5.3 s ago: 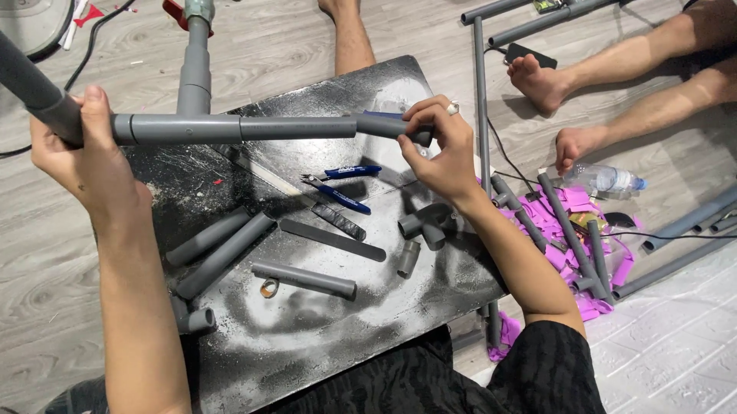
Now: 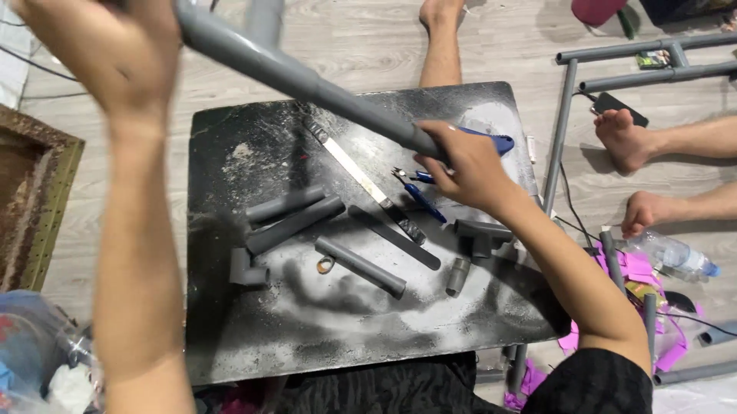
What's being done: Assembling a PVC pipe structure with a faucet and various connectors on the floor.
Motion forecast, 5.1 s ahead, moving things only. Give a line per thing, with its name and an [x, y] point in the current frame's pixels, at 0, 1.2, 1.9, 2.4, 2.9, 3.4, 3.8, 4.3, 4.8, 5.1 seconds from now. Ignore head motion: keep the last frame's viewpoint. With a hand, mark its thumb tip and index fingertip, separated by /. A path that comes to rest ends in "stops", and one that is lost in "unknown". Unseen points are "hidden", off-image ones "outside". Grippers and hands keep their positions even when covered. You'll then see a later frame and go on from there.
gray PVC pipe assembly with blue faucet: [213, 38] [217, 98] [185, 78] [232, 124] [234, 128] [244, 138] [260, 146] [255, 145] [206, 125] [170, 132]
short gray pipe with collar end: [435, 146] [422, 176] [456, 167] [427, 185] [416, 184] stops
green valve with red handle and spout pipe: hidden [268, 23] outside [363, 21] [413, 44] [488, 113] [468, 139] [459, 138] [529, 102] [538, 146]
gray pipe section with reducer couplings: [265, 14] [273, 65] [265, 38] [314, 79] [339, 99] [369, 155] [368, 171] [364, 170] [412, 129] [435, 156]
left hand: outside/[154, 15] [198, 49]/[198, 61] [157, 58]/[164, 63] [179, 89]/[201, 84] [192, 83]/[220, 69] [231, 102]/[257, 80] [255, 112]/[274, 88] [252, 102]/[265, 75] [179, 71]/[203, 66] [150, 93]/[154, 98]
right hand: [420, 158]/[416, 127] [444, 185]/[424, 166] [461, 189]/[452, 158] [436, 194]/[429, 176] [426, 174]/[426, 156] [412, 133]/[412, 113] [374, 192]/[385, 165] [372, 152]/[384, 162] [418, 111]/[440, 123] [443, 163]/[459, 142]

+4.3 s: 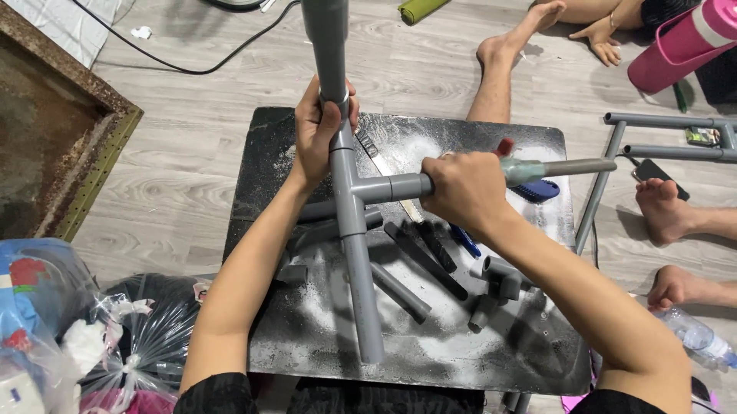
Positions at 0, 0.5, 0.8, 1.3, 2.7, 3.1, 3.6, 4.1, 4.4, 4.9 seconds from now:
gray PVC pipe assembly with blue faucet: [342, 144] [298, 116] [263, 117] [163, 208] [209, 250] stops
green valve with red handle and spout pipe: [522, 171] [604, 149] [599, 194] [604, 219] [573, 181] [532, 198] [484, 152] [456, 126] [343, 131] [315, 161]
gray pipe section with reducer couplings: [419, 184] [476, 153] [489, 184] [493, 185] [454, 230] [422, 237] [407, 208] [411, 209] [398, 212] [393, 217]
left hand: [338, 102]/[353, 79] [272, 61]/[291, 59] [238, 76]/[238, 81] [133, 204]/[112, 216] [144, 222]/[151, 209] [414, 246]/[422, 212] [413, 226]/[402, 199] [397, 226]/[416, 213] [408, 243]/[409, 210] [409, 240]/[406, 214]
right hand: [430, 168]/[440, 180] [485, 138]/[505, 153] [496, 192]/[517, 174] [504, 196]/[507, 169] [474, 217]/[469, 211] [435, 232]/[422, 226] [477, 234]/[450, 215] [459, 233]/[437, 206] [454, 243]/[427, 221] [455, 247]/[425, 227]

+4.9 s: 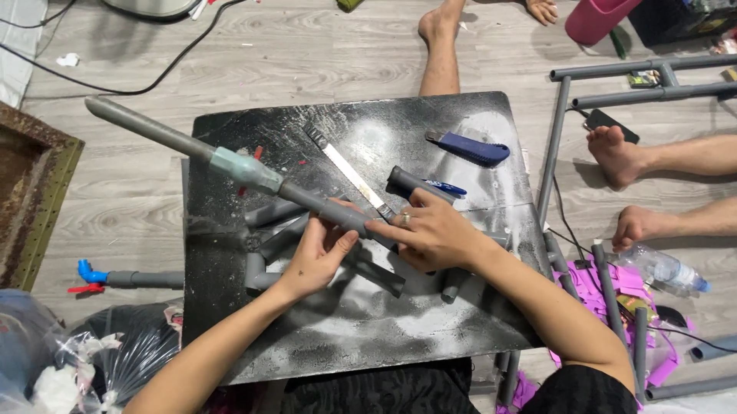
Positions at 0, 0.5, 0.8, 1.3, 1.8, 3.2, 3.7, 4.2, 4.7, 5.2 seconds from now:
green valve with red handle and spout pipe: [245, 170] [285, 177] [315, 156] [324, 184] [290, 259] [359, 209] [353, 203] [347, 215] [308, 197] [306, 219]
gray pipe section with reducer couplings: [337, 214] [355, 232] [357, 235] [400, 221] [376, 263] [488, 148] [473, 155] [457, 168] [401, 207] [385, 219]
left hand: [357, 235]/[351, 209] [375, 257]/[363, 232] [373, 254]/[353, 220] [322, 240]/[307, 167] [279, 237]/[286, 275] [338, 218]/[347, 192] [328, 209]/[344, 179] [337, 235]/[352, 185] [318, 217]/[302, 168] [343, 240]/[293, 209]
right hand: [403, 234]/[368, 219] [386, 257]/[367, 222] [366, 269]/[358, 222] [403, 237]/[397, 223] [382, 271]/[387, 266] [470, 157]/[491, 129] [457, 163]/[477, 139] [443, 175]/[457, 154] [402, 212]/[397, 193] [394, 230]/[380, 216]

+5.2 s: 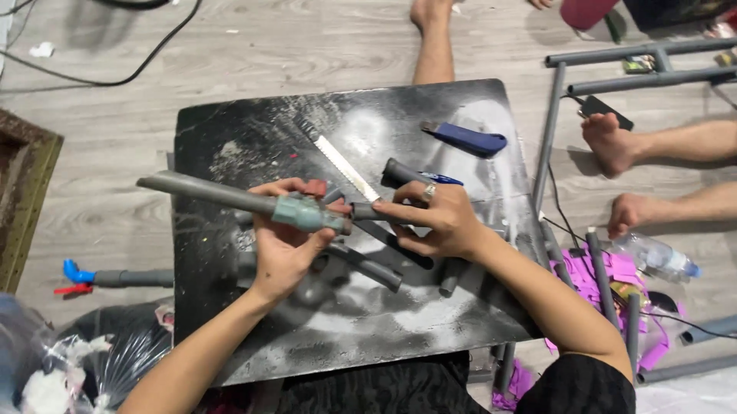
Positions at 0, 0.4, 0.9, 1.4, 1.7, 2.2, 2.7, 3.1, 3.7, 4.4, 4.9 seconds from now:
green valve with red handle and spout pipe: [302, 213] [306, 218] [310, 221] [311, 232] [313, 240] [303, 223] [304, 223] [291, 219] [294, 220] [296, 230] [304, 240]
gray pipe section with reducer couplings: [382, 212] [387, 219] [395, 232] [393, 236] [397, 238] [393, 223] [393, 220] [382, 223] [387, 224] [391, 226] [397, 227]
left hand: [340, 233]/[288, 202] [349, 241]/[293, 207] [350, 245]/[296, 208] [354, 245]/[298, 217] [359, 249]/[308, 210] [354, 233]/[323, 196] [349, 233]/[318, 204] [330, 220]/[314, 205] [333, 237]/[315, 205] [344, 249]/[325, 219] [356, 252]/[337, 221]
right hand: [392, 222]/[378, 208] [396, 229]/[382, 216] [399, 241]/[383, 225] [396, 246]/[379, 225] [398, 249]/[382, 225] [395, 232]/[390, 213] [390, 229]/[383, 206] [385, 234]/[382, 213] [392, 237]/[383, 212] [397, 238]/[386, 216] [392, 244]/[385, 217]

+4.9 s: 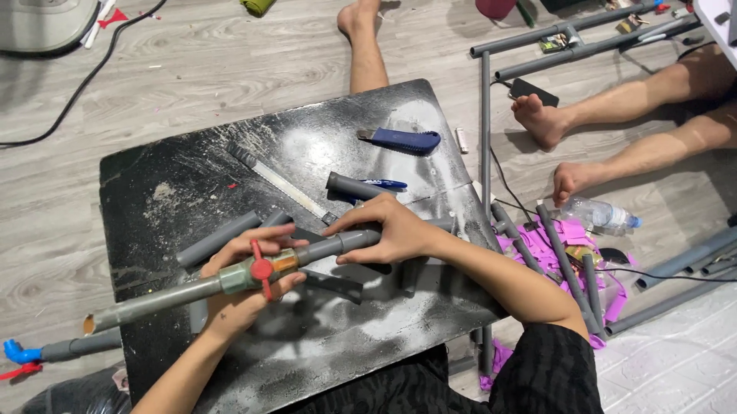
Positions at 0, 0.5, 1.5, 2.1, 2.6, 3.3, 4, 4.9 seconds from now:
left hand: [304, 276]/[278, 249] [302, 269]/[277, 253] [305, 267]/[279, 252] [306, 266]/[280, 250] [306, 264]/[281, 249] [314, 273]/[296, 264] [313, 274]/[301, 261] [314, 272]/[300, 257]

